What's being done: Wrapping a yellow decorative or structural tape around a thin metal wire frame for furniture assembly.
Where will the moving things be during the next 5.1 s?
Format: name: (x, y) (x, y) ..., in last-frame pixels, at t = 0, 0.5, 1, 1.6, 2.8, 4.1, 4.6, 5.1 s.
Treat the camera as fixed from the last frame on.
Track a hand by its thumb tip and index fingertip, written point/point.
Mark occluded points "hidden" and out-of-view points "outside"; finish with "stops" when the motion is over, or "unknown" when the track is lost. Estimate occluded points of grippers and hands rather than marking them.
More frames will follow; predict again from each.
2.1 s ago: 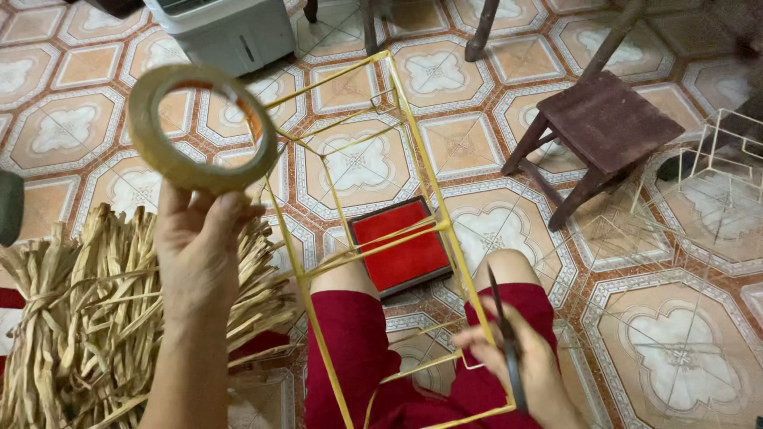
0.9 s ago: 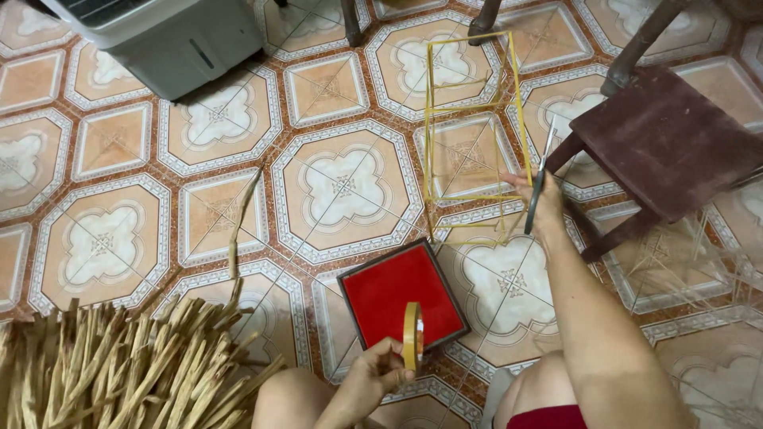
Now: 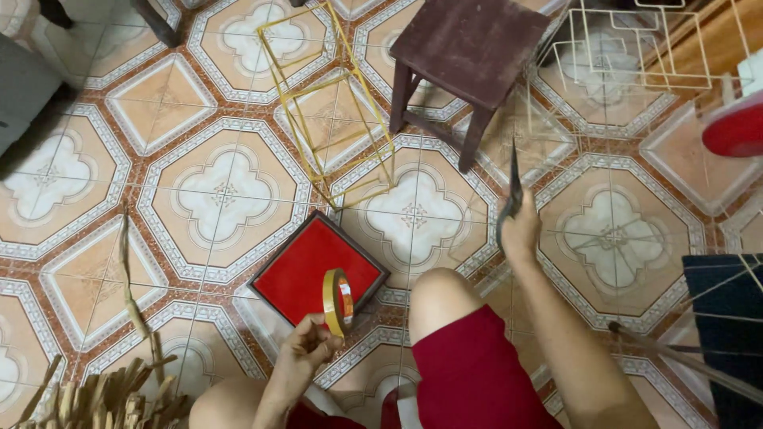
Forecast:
roll of yellow tape: (337, 302) (336, 307) (265, 327) outside outside outside (521, 411) (618, 371)
large black scissors: (513, 197) (488, 268) (633, 233) outside outside outside (625, 351) (612, 359)
cream wire box frame: (614, 244) (614, 244) (501, 255) outside outside outside outside outside
left hand: (338, 340)/(337, 323) (338, 345)/(333, 330) (285, 367)/(272, 348) outside outside outside outside outside
right hand: (499, 201)/(504, 192) (489, 276)/(495, 269) (593, 242)/(599, 218) outside outside outside (598, 399)/(569, 368) (663, 364)/(643, 329)

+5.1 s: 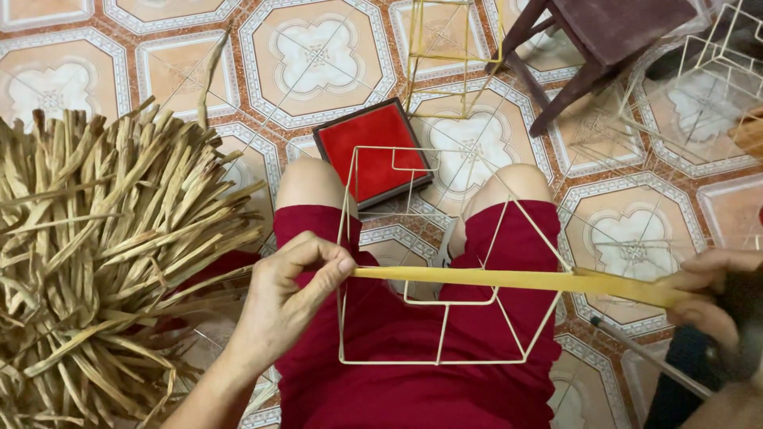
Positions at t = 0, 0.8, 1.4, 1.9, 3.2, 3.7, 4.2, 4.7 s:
roll of yellow tape: (638, 292) (550, 268) (564, 238) (410, 211) (616, 258) (598, 247) (621, 256) (593, 248)
large black scissors: (649, 259) (630, 254) (626, 222) (445, 188) (670, 249) (634, 230) (663, 237) (623, 219)
cream wire box frame: (447, 256) (451, 255) (419, 261) (442, 260) (442, 244) (448, 238) (450, 240) (435, 236)
left hand: (349, 266)/(347, 267) (487, 265)/(462, 259) (540, 246)/(512, 240) (355, 183)/(344, 206) (315, 205)/(315, 212) (345, 204)/(348, 198) (400, 213)/(381, 214) (511, 228)/(536, 207)
right hand: (682, 292)/(679, 260) (592, 259)/(587, 240) (578, 242)/(582, 220) (411, 226)/(414, 190) (629, 257)/(645, 236) (597, 238)/(616, 235) (620, 248)/(641, 237) (591, 234)/(620, 246)

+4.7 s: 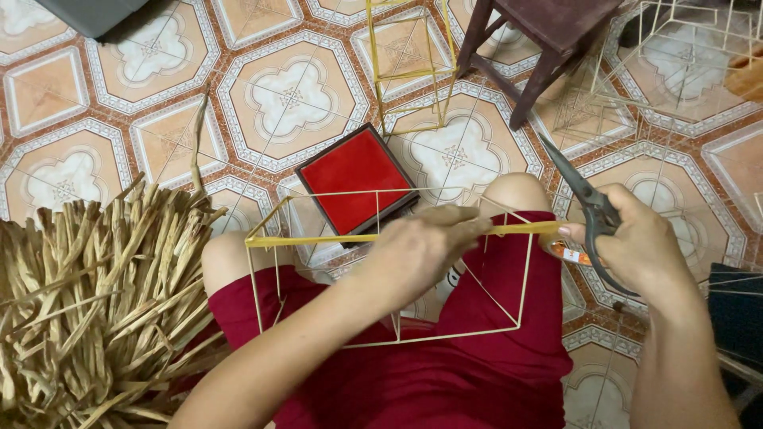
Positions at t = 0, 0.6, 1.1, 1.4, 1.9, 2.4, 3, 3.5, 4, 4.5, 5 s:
roll of yellow tape: (569, 243) (572, 234) (599, 253) (509, 292) (442, 326) (738, 366) (609, 333) (595, 321) (481, 275) (347, 248) (392, 269)
large black scissors: (593, 209) (583, 192) (672, 230) (574, 204) (554, 279) (635, 302) (700, 321) (636, 312) (535, 241) (369, 229) (434, 255)
cream wire box frame: (391, 265) (391, 259) (356, 311) (451, 348) (392, 349) (415, 339) (426, 343) (412, 330) (351, 350) (392, 270) (384, 259)
left hand: (465, 243)/(485, 218) (509, 223)/(503, 219) (467, 283)/(445, 280) (373, 254)/(380, 267) (315, 297)/(330, 290) (324, 304)/(325, 308) (325, 306)/(342, 284) (535, 346)/(529, 327) (440, 282)/(427, 290) (291, 239)/(298, 242) (281, 253)/(287, 242)
right hand: (563, 229)/(596, 237) (551, 217)/(576, 207) (605, 275)/(591, 209) (542, 265)/(521, 214) (498, 340)/(486, 275) (734, 357)/(722, 336) (645, 343)/(647, 305) (605, 327)/(604, 301) (498, 281)/(497, 238) (346, 263)/(354, 231) (412, 292)/(407, 243)

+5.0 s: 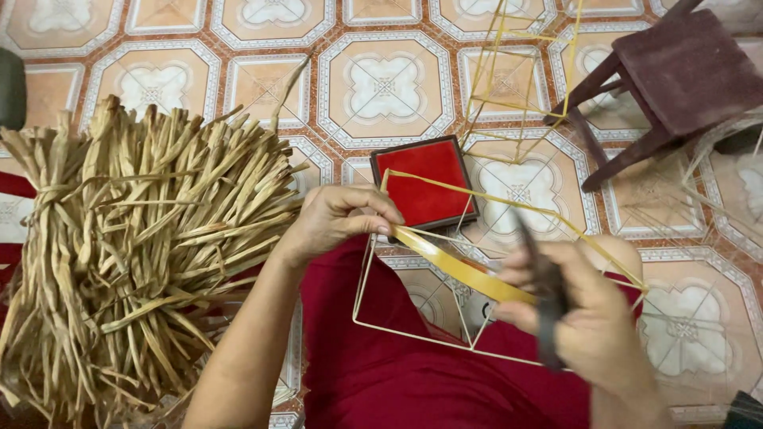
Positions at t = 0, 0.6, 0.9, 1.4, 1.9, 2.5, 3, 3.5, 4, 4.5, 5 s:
roll of yellow tape: (495, 284) (677, 313) (665, 304) (648, 300) (637, 301) (603, 249) (577, 253) (744, 317) (698, 313) (616, 289) (548, 258)
large black scissors: (546, 286) (755, 317) (716, 296) (698, 287) (700, 305) (664, 266) (643, 246) (721, 288) outside (692, 316) (612, 278)
cream wire box frame: (489, 272) (481, 273) (488, 273) (475, 267) (466, 263) (557, 247) (534, 242) (552, 231) (571, 238) (566, 237) (490, 213)
left hand: (390, 230)/(396, 222) (376, 219)/(377, 222) (388, 217)/(394, 212) (523, 247)/(529, 238) (601, 267)/(590, 262) (514, 226)/(521, 262) (497, 236)/(495, 222) (506, 254)/(499, 251) (516, 259)/(510, 242) (579, 278)/(585, 265) (542, 236)/(533, 236)
right hand: (507, 313)/(520, 265) (695, 318)/(721, 291) (667, 299)/(689, 281) (653, 290)/(673, 275) (662, 308)/(669, 289) (605, 270)/(650, 248) (586, 274)/(613, 225) outside (721, 311)/(737, 289) (657, 317)/(650, 287) (575, 277)/(567, 250)

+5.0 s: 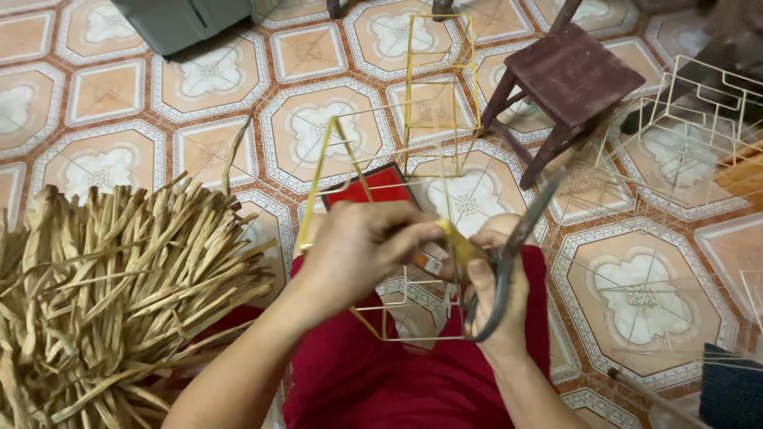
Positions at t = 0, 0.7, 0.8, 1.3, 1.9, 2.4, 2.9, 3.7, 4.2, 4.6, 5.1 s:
roll of yellow tape: (453, 250) (362, 265) (354, 268) (356, 272) (355, 249) (386, 265) (639, 291) (588, 277) (579, 280) (577, 281) (585, 283)
large black scissors: (507, 256) (369, 241) (359, 244) (366, 238) (385, 215) (415, 242) (503, 251) (612, 262) (609, 267) (602, 271) (614, 276)
cream wire box frame: (387, 220) (444, 236) (436, 237) (416, 245) (421, 245) (426, 239) (426, 236) (433, 249) (428, 252) (427, 251) (417, 250)
left hand: (433, 231)/(430, 233) (318, 253)/(328, 273) (316, 252)/(320, 262) (315, 273)/(307, 271) (324, 250)/(325, 254) (323, 267)/(330, 266) (319, 278)/(316, 275) (310, 276)/(325, 259) (442, 289)/(420, 279) (481, 295)/(518, 253) (546, 281)/(541, 274)
right hand: (473, 261)/(470, 240) (356, 271)/(367, 234) (350, 273)/(359, 235) (347, 266)/(352, 244) (366, 257)/(365, 216) (401, 282)/(395, 238) (662, 322)/(652, 289) (580, 279)/(605, 257) (578, 279)/(599, 265) (572, 285)/(600, 274) (579, 285)/(596, 267)

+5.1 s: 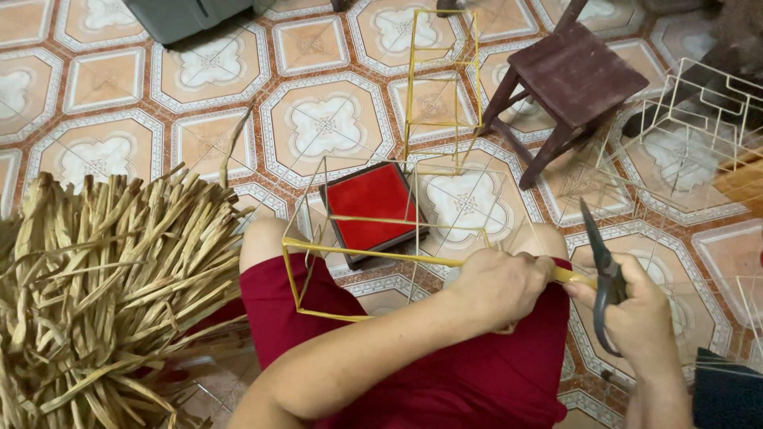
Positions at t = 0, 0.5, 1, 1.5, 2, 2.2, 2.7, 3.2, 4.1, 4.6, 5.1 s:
roll of yellow tape: (577, 280) (492, 322) (479, 364) (623, 376) (567, 344) (563, 342) (560, 342) (470, 291) (465, 308) (605, 273) (583, 265)
large black scissors: (606, 274) (519, 276) (565, 372) (656, 386) (605, 331) (599, 326) (596, 331) (502, 266) (535, 300) (659, 254) (616, 237)
cream wire box frame: (411, 244) (410, 314) (428, 304) (439, 303) (440, 307) (434, 304) (430, 306) (404, 339) (424, 294) (435, 298) (431, 295)
left hand: (538, 278)/(533, 270) (466, 320)/(438, 312) (389, 319)/(396, 307) (377, 311)/(368, 310) (381, 316)/(402, 312) (409, 313)/(431, 308) (511, 339)/(504, 331) (429, 315)/(405, 298) (329, 288)/(336, 276) (309, 278)/(311, 282) (308, 266)/(307, 286)
right hand: (571, 282)/(589, 265) (488, 309)/(495, 269) (524, 403)/(514, 357) (614, 383)/(622, 356) (571, 346)/(581, 325) (564, 342)/(577, 324) (563, 344)/(573, 322) (475, 308)/(467, 263) (501, 339)/(498, 256) (618, 267)/(625, 241) (581, 254)/(590, 228)

